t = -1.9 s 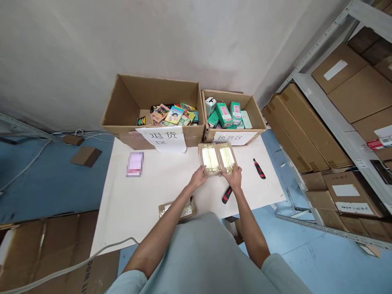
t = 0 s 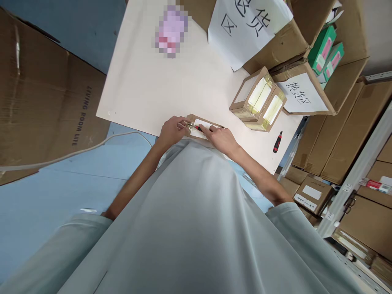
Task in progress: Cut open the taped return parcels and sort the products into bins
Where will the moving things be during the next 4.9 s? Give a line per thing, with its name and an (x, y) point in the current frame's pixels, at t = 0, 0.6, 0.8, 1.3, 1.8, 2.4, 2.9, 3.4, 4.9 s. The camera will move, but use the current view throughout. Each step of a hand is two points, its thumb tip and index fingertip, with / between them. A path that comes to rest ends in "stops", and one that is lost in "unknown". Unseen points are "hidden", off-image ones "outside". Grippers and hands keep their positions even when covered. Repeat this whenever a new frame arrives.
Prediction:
small taped cardboard parcel: (203, 129) (204, 131) (205, 132) (208, 135) (206, 123) (200, 121) (198, 120) (195, 120) (206, 122)
red and black utility knife: (207, 131) (210, 134) (223, 138) (229, 143) (222, 126) (224, 124) (226, 124) (215, 130) (225, 140)
left hand: (185, 129)/(190, 123) (186, 129)/(189, 123) (186, 129)/(190, 123) (187, 131)/(191, 125) (196, 125)/(195, 114) (213, 127)/(213, 113) (211, 127)/(215, 112) (212, 129)/(215, 111) (205, 129)/(203, 110)
right hand: (207, 134)/(200, 124) (216, 138)/(208, 129) (231, 143)/(220, 135) (238, 149)/(228, 141) (227, 128)/(217, 122) (229, 126)/(223, 123) (231, 127)/(228, 124) (216, 136)/(220, 125) (224, 143)/(225, 132)

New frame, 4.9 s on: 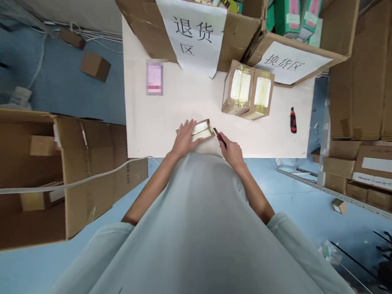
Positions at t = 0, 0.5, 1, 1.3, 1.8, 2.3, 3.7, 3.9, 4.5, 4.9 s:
small taped cardboard parcel: (198, 131) (209, 131) (209, 130) (208, 132) (205, 135) (203, 136) (212, 136) stops
red and black utility knife: (220, 139) (209, 147) (204, 147) (218, 131) (228, 130) (223, 141) (230, 141) (231, 142) (227, 140) (227, 140)
left hand: (201, 136)/(195, 121) (196, 135)/(194, 136) (195, 135)/(194, 134) (193, 135)/(190, 130) (210, 145)/(189, 124) (216, 144)/(206, 127) (225, 142)/(220, 130) (226, 144)/(223, 132) (224, 143)/(220, 132) (220, 144)/(218, 132)
right hand: (221, 142)/(221, 132) (211, 150)/(204, 141) (210, 153)/(202, 145) (219, 139)/(217, 125) (225, 135)/(228, 123) (224, 145)/(222, 133) (231, 150)/(226, 133) (236, 154)/(229, 138) (230, 150)/(225, 134) (234, 150)/(227, 136)

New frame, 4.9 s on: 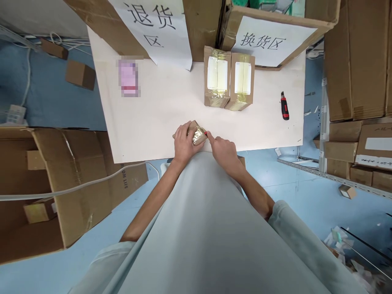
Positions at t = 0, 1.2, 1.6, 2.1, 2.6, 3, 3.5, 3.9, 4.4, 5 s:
small taped cardboard parcel: (192, 134) (191, 133) (193, 134) (191, 137) (192, 135) (191, 133) (183, 136) (171, 141) (185, 132) (187, 134)
red and black utility knife: (208, 136) (187, 143) (181, 152) (175, 157) (173, 151) (172, 148) (192, 128) (200, 131) (196, 132) (186, 134)
left hand: (203, 140)/(199, 128) (202, 139)/(197, 126) (204, 139)/(201, 128) (206, 144)/(203, 132) (203, 141)/(200, 130) (202, 141)/(199, 129) (189, 145)/(183, 132) (165, 156)/(156, 144) (173, 138)/(172, 133) (173, 138)/(174, 134)
right hand: (215, 145)/(208, 131) (211, 141)/(205, 126) (210, 143)/(204, 128) (212, 149)/(204, 133) (210, 147)/(202, 131) (209, 143)/(204, 130) (217, 132)/(217, 119) (217, 136)/(217, 125) (195, 130)/(197, 117) (177, 125)/(178, 125)

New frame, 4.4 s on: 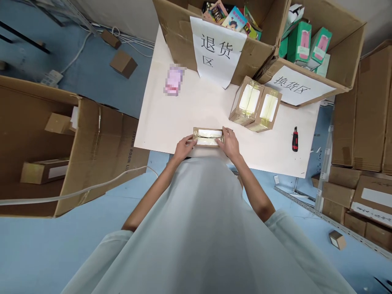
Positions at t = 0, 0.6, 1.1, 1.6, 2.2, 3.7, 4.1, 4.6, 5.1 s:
small taped cardboard parcel: (208, 137) (209, 139) (208, 139) (214, 137) (209, 129) (205, 126) (205, 125) (205, 126) (202, 135)
white foam wrapping: hidden hidden hidden (227, 130) (227, 130) (227, 130) (216, 121) (216, 122) (215, 126)
left hand: (197, 139)/(195, 135) (198, 139)/(196, 136) (198, 139)/(196, 135) (206, 144)/(208, 135) (206, 138)/(209, 142) (187, 127)/(193, 124) (207, 133)/(209, 125) (207, 134)/(209, 125) (203, 136)/(205, 138)
right hand: (217, 138)/(221, 127) (204, 129)/(203, 129) (223, 136)/(219, 134) (223, 129)/(221, 130) (223, 120)/(223, 118) (218, 129)/(217, 117) stops

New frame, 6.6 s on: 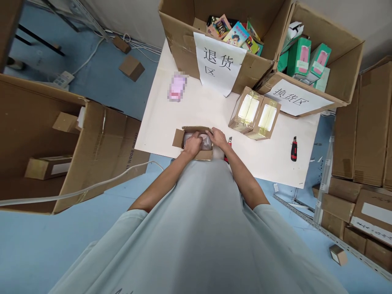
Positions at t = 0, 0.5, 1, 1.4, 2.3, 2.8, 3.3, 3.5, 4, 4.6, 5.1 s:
small taped cardboard parcel: (197, 143) (202, 128) (203, 129) (201, 129) (204, 132) (204, 132) (204, 132) (204, 132) (201, 133) (191, 119) (188, 116)
white foam wrapping: (201, 142) (204, 127) (204, 130) (202, 132) (206, 128) (245, 144) (240, 157) (244, 153) (238, 155) (238, 155) (236, 152)
small orange product pack: hidden hidden hidden hidden hidden (252, 142) (242, 158) (242, 158) (240, 155) stops
left hand: (201, 142)/(202, 142) (205, 135)/(202, 130) (209, 139)/(203, 127) (208, 142)/(205, 124) (201, 123)/(194, 122) (239, 146)/(232, 145) (237, 161)/(233, 159) (225, 134)/(226, 131) (191, 119)/(191, 118) (175, 117)/(171, 111) (225, 151)/(226, 141)
right hand: (206, 130)/(209, 135) (217, 123)/(217, 129) (217, 133)/(217, 137) (215, 135)/(215, 139) (229, 129)/(222, 130) (243, 146)/(251, 140) (242, 156)/(246, 155) (240, 152)/(253, 152) (210, 145)/(213, 150) (207, 124)/(207, 122) (235, 156)/(235, 154)

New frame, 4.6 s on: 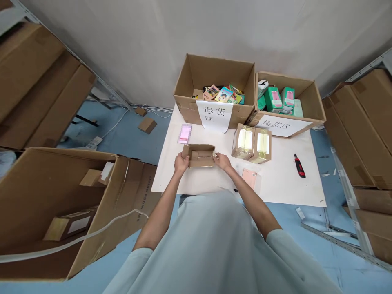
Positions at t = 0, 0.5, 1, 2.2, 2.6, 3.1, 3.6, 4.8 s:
white foam wrapping: (247, 178) (245, 177) (240, 180) (233, 157) (225, 161) (207, 152) (200, 153) (203, 153)
small orange product pack: (249, 177) (251, 177) (251, 177) (243, 173) (242, 174) (242, 174) (242, 174) (237, 168)
left hand: (188, 156)/(184, 152) (235, 177)/(234, 168) (235, 178)/(231, 177) (226, 159)/(225, 159) (217, 157)/(216, 159) (200, 152)/(201, 154) (195, 157)/(197, 147) (231, 163)/(236, 156)
right hand: (214, 157)/(214, 155) (245, 182)/(245, 179) (243, 182)/(245, 179) (252, 177)/(249, 177) (227, 168)/(234, 147) (203, 147)/(202, 146) (201, 156)/(197, 158) (241, 171)/(238, 169)

